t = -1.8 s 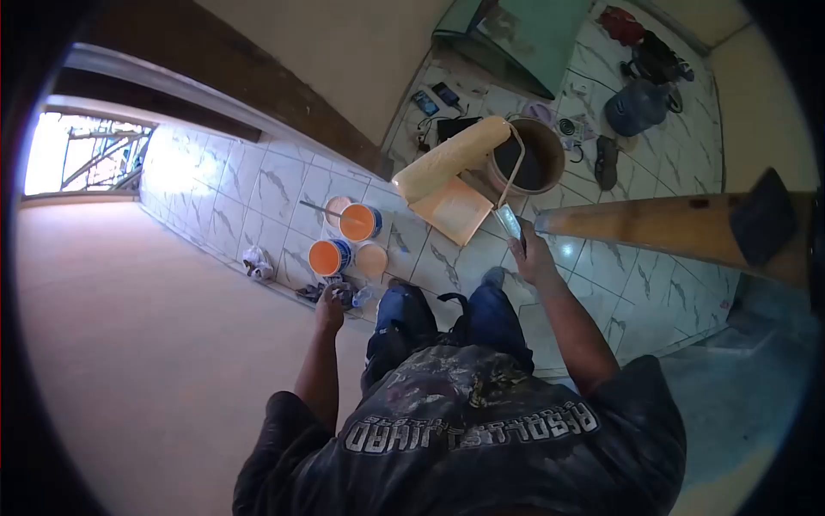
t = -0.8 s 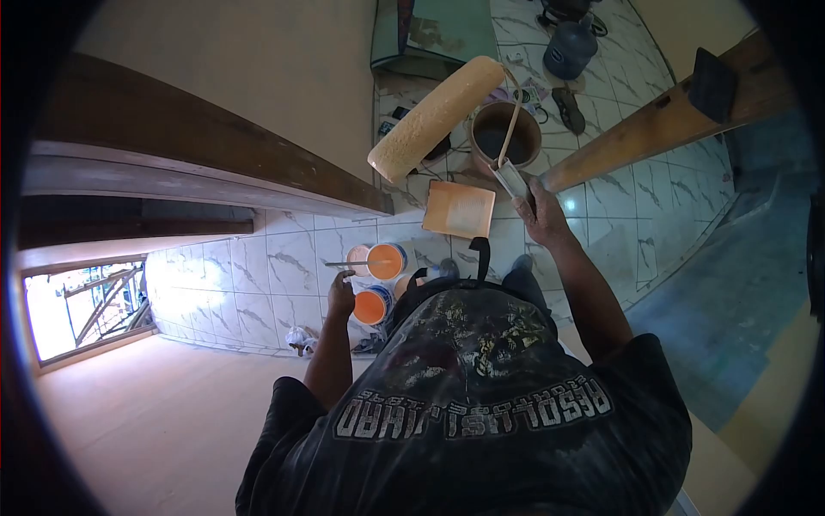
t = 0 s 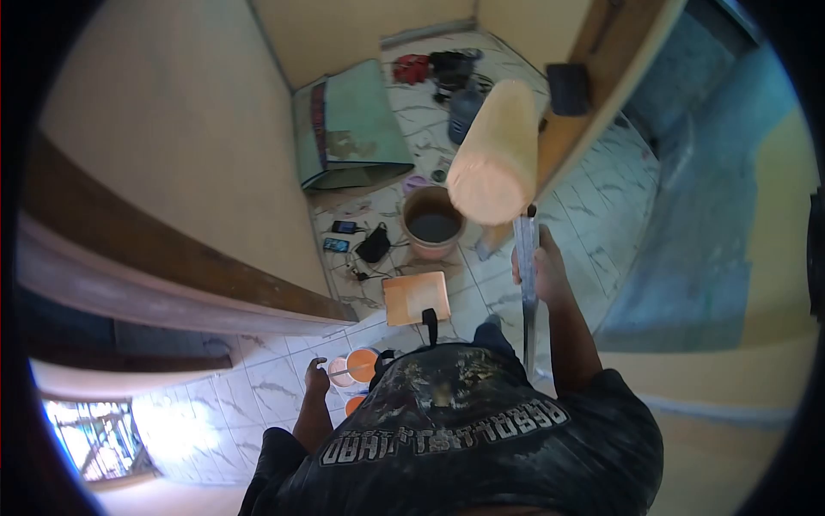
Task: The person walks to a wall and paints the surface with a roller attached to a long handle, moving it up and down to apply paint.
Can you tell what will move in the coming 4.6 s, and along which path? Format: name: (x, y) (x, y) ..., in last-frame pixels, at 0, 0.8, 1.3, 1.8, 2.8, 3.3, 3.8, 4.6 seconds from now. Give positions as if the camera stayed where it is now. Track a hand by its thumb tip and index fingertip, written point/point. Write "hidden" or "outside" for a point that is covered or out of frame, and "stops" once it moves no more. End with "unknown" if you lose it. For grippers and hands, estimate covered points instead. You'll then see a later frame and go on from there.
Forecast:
paint roller on a long metal handle: (525, 232) (697, 286) (704, 276) (717, 249) (716, 216) (720, 211) (714, 170) (704, 168)
left hand: (320, 372)/(325, 361) (389, 317)/(396, 311) (488, 268)/(489, 263) (519, 240)/(522, 236) (557, 214)/(555, 216) (574, 206)/(571, 201) (604, 163)/(602, 165) (621, 147)/(621, 148)
right hand: (541, 251)/(518, 228) (697, 297)/(688, 288) (707, 283)/(696, 282) (719, 252)/(709, 255) (717, 219)/(710, 222) (721, 213)/(715, 215) (715, 171)/(710, 175) (704, 167)/(699, 173)

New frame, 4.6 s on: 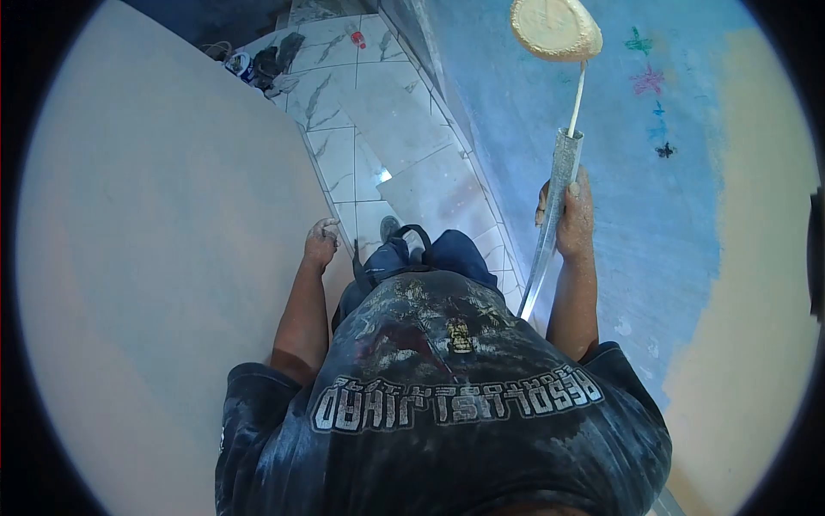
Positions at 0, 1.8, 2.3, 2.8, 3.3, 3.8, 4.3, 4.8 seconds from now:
paint roller on a long metal handle: (566, 152) hidden (279, 476) (281, 450) (291, 494) (304, 505) (311, 511) outside

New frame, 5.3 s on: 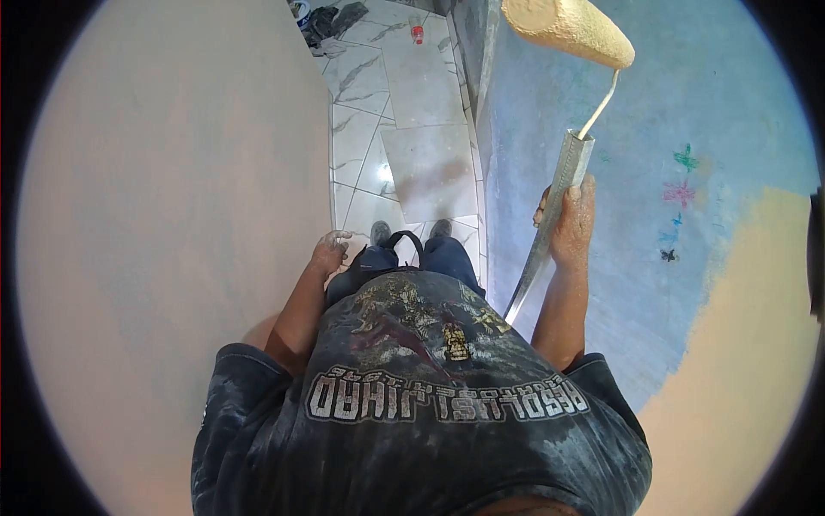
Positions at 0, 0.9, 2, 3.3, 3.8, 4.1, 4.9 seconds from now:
paint roller on a long metal handle: (574, 155) (546, 25) outside outside outside hidden (603, 15)
left hand: (346, 245)/(349, 237) (334, 98)/(343, 90) (329, 43)/(334, 39) outside outside outside outside
right hand: (570, 183)/(562, 171) (547, 30)/(541, 40) outside outside outside unknown

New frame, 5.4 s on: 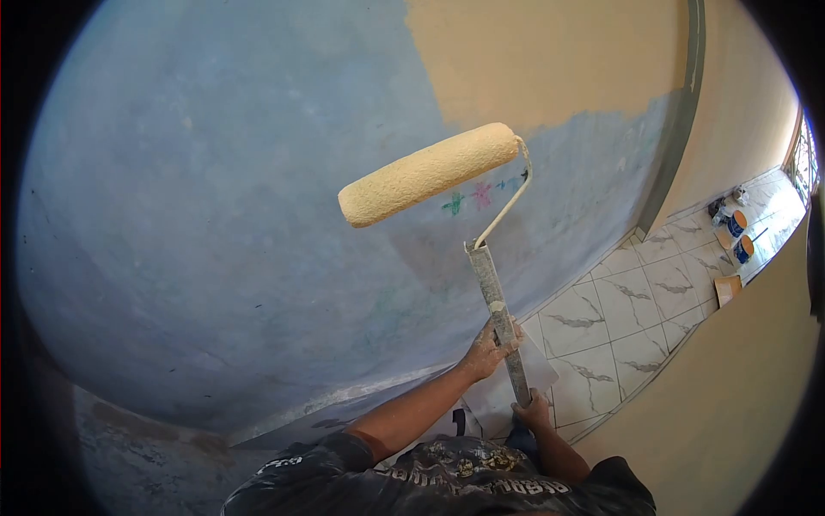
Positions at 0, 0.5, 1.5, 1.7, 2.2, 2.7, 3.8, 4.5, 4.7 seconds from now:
paint roller on a long metal handle: (486, 271) (470, 273) (472, 255) (473, 246) (468, 202) (438, 153) outside (421, 116) (430, 97)
left hand: (519, 344)/(513, 321) (517, 348)/(510, 323) (521, 344)/(511, 318) (525, 343)/(512, 314) (531, 357)/(517, 320) (526, 320)/(503, 277) (462, 50)/(447, 47) (461, 86)/(453, 71) (449, 42)/(438, 36)
right hand: (512, 409)/(529, 392) (516, 427)/(529, 408) (529, 423)/(542, 411) (532, 421)/(545, 410) (532, 426)/(548, 411) (534, 423)/(546, 402) (544, 402)/(557, 375) (552, 396)/(557, 364) (546, 378)/(559, 347)

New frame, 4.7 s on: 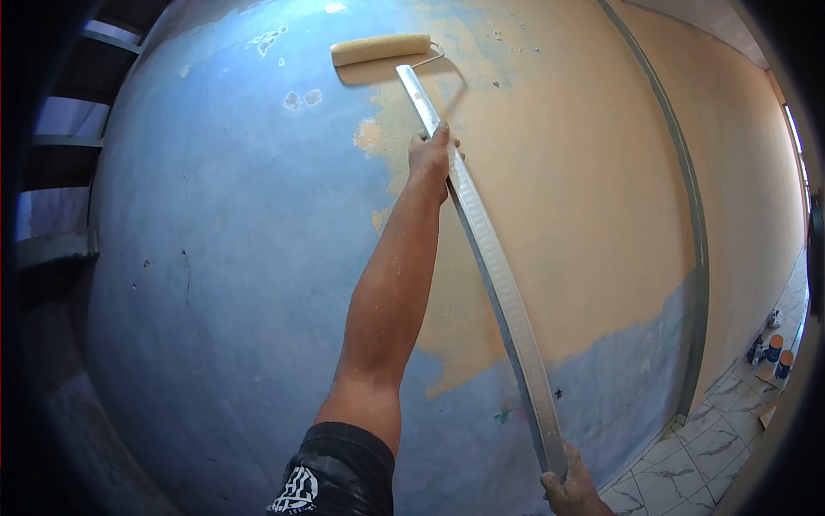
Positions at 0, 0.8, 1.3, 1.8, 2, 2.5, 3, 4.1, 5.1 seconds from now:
paint roller on a long metal handle: (420, 101) (405, 68) (404, 46) (434, 68) (435, 89) (453, 153) (446, 149) (489, 54) (492, 72)
left hand: (440, 124)/(443, 135) (357, 451)/(374, 444) (346, 513)/(357, 510) (364, 515)/(377, 513) outside/(381, 515) outside outside (414, 510)/(411, 504) (450, 511)/(438, 504)
right hand: (543, 477)/(561, 449) (509, 300)/(523, 293) (466, 148)/(484, 159) (543, 246)/(548, 248) (556, 339)/(561, 329) (547, 501)/(559, 483) (511, 511)/(528, 497) (540, 129)/(548, 148) (563, 251)/(562, 258)

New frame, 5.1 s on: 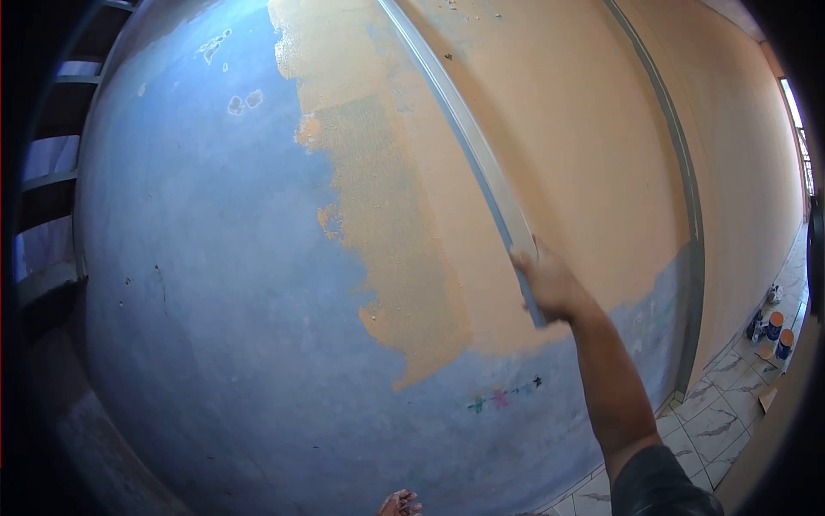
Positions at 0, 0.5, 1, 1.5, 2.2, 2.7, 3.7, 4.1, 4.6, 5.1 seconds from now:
paint roller on a long metal handle: (415, 45) (445, 40) (434, 73) (436, 89) (440, 150) (472, 274) (517, 417) (497, 357) (415, 215) (337, 119)
left hand: (414, 505)/(409, 494) (410, 512)/(409, 504) (425, 493)/(427, 486) (424, 498)/(431, 487) (436, 474)/(448, 473) (494, 412)/(495, 403) (547, 452)/(544, 454) (533, 411)/(528, 412) (448, 275)/(443, 280) (359, 136)/(373, 144)
right hand: (511, 249)/(518, 250) (518, 160)/(525, 169) (556, 377)/(562, 364) (556, 416)/(561, 405) (554, 485)/(565, 468) outside outside outside (557, 514)/(570, 495) (517, 470)/(541, 430)

